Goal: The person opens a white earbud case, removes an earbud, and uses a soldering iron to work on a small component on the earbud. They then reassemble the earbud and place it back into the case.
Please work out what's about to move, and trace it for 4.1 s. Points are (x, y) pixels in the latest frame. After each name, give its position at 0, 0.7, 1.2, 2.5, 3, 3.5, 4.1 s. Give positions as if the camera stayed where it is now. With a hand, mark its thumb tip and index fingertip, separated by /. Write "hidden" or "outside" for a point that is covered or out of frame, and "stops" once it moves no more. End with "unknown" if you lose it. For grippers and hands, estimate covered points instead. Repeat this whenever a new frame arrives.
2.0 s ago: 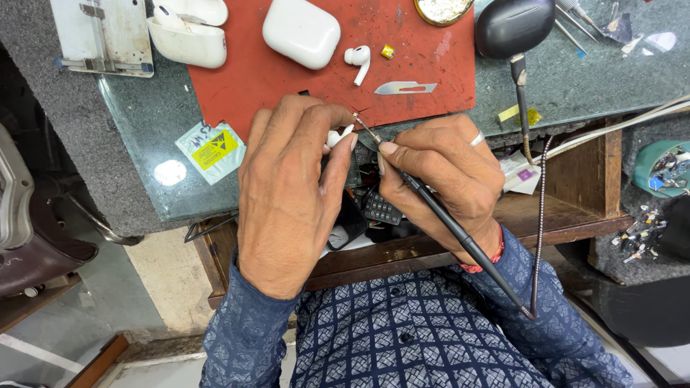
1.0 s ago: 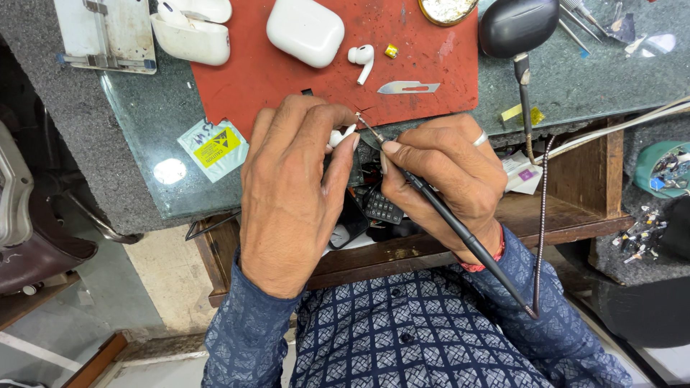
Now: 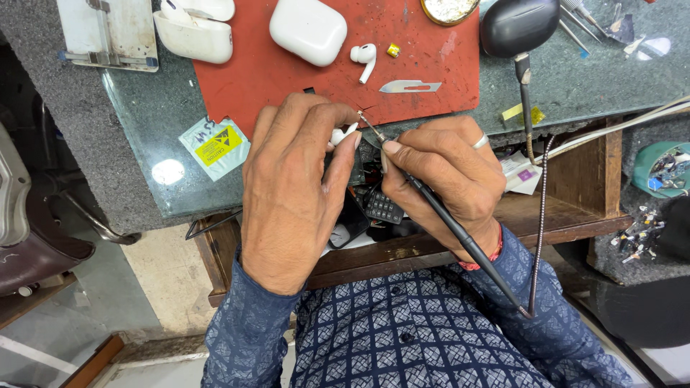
black soldering iron: (445, 216) (451, 213) (475, 200) (569, 209) hidden hidden hidden
white earbud with open stem: (342, 135) (341, 135) (369, 168) (375, 173) (358, 183) (341, 168) (396, 136)
left hand: (354, 138)/(348, 119) (354, 139)/(349, 117) (379, 170)/(372, 153) (375, 173)/(378, 151) (349, 186)/(350, 173) (332, 170)/(323, 143) (253, 52)/(192, 14)
right hand: (382, 157)/(393, 150) (387, 158)/(400, 148) (399, 153)/(417, 120) (521, 105)/(536, 74) unknown

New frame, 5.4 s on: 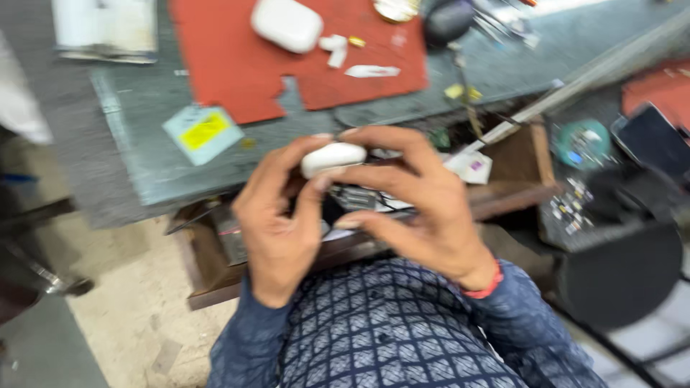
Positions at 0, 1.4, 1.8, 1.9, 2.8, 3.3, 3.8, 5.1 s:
white earbud with open stem: hidden hidden hidden hidden hidden (401, 214) (397, 195) (268, 176)
off-white earbud case: (333, 161) hidden hidden hidden (456, 192) (386, 212) (382, 193) (217, 84)
right hand: (350, 218)/(342, 167) (448, 156)/(457, 147) (408, 148)/(427, 147) (404, 146)/(422, 143) (463, 205)/(461, 179) (408, 216)/(410, 194) (399, 203)/(411, 183) (286, 90)/(274, 78)

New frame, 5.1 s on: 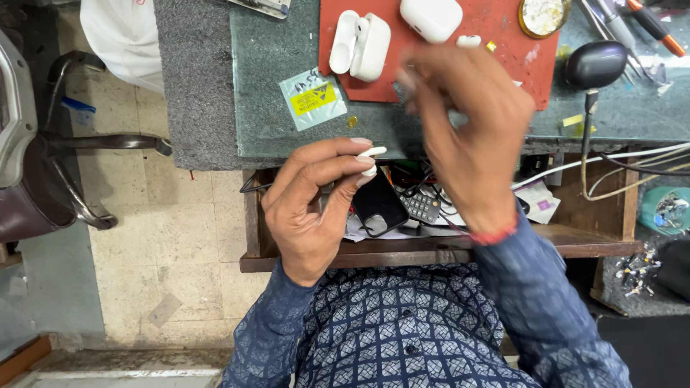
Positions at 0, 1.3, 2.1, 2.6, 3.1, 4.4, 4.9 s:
white earbud with open stem: (369, 160) (420, 203) (423, 204) (421, 203) (425, 213) (434, 229) (421, 208)
left hand: (369, 170)/(362, 159) (413, 207)/(418, 197) (421, 207)/(423, 198) (416, 213)/(422, 203) (411, 215)/(424, 210) (416, 224)/(423, 223) (422, 216)/(420, 196)
right hand: (412, 83)/(407, 68) (433, 207)/(437, 192) (429, 205)/(439, 196) (431, 210)/(442, 196) (431, 219)/(447, 206) (426, 227)/(451, 218) (434, 216)/(444, 203)

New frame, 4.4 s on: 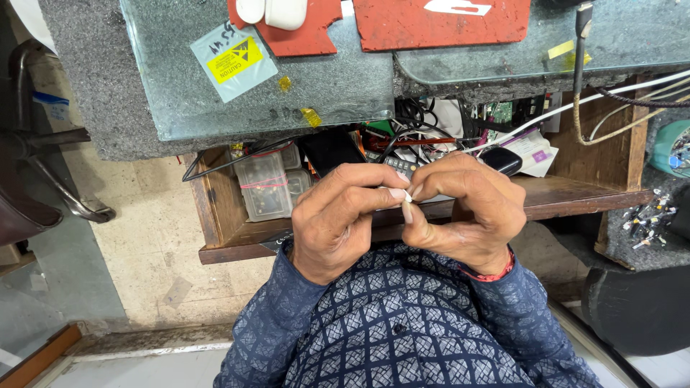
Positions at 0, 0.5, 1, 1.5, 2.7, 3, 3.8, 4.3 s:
white earbud with open stem: (408, 198) (390, 176) (406, 164) (438, 147) (387, 158) (405, 152) hidden hidden
off-white earbud case: (274, 11) (274, 11) (274, 11) outside (384, 142) (392, 150) hidden hidden
left hand: (390, 194)/(393, 194) (393, 185)/(384, 163) (363, 162)/(380, 133) (321, 14)/(297, 9) (373, 166)/(335, 158) (364, 164)/(368, 134) (410, 194)/(417, 174) outside
right hand: (399, 198)/(426, 184) (409, 183)/(418, 168) (406, 174)/(415, 148) (435, 152)/(437, 133) (385, 171)/(400, 160) (393, 170)/(425, 149) (549, 128)/(563, 112) (536, 121)/(543, 121)

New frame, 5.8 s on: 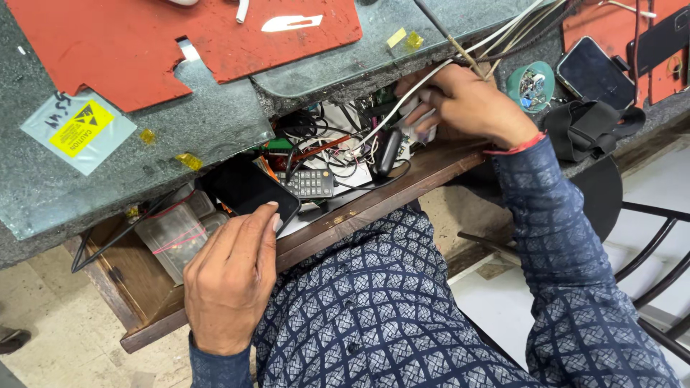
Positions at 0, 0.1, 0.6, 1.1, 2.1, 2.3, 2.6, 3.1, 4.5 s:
glossy white earbud case: (183, 1) (183, 1) (183, 1) outside (348, 149) (335, 160) (318, 165) (309, 164) (257, 176)
white earbud: (243, 10) (243, 10) (243, 10) (243, 10) (243, 10) (243, 10) (243, 10) (243, 10) (269, 175)
left hand: (273, 223)/(267, 205) (273, 223)/(267, 206) (219, 188)/(217, 160) outside (340, 177)/(335, 109) (320, 166)/(310, 122) (288, 159)/(285, 127) (277, 163)/(281, 141) (227, 184)/(248, 150)
right hand: (422, 101)/(403, 89) (432, 100)/(422, 87) (404, 128)/(414, 114) (380, 126)/(390, 120) (361, 168)/(356, 124) (348, 176)/(349, 130) (333, 180)/(338, 128) (324, 180)/(336, 120) (300, 182)/(273, 178)

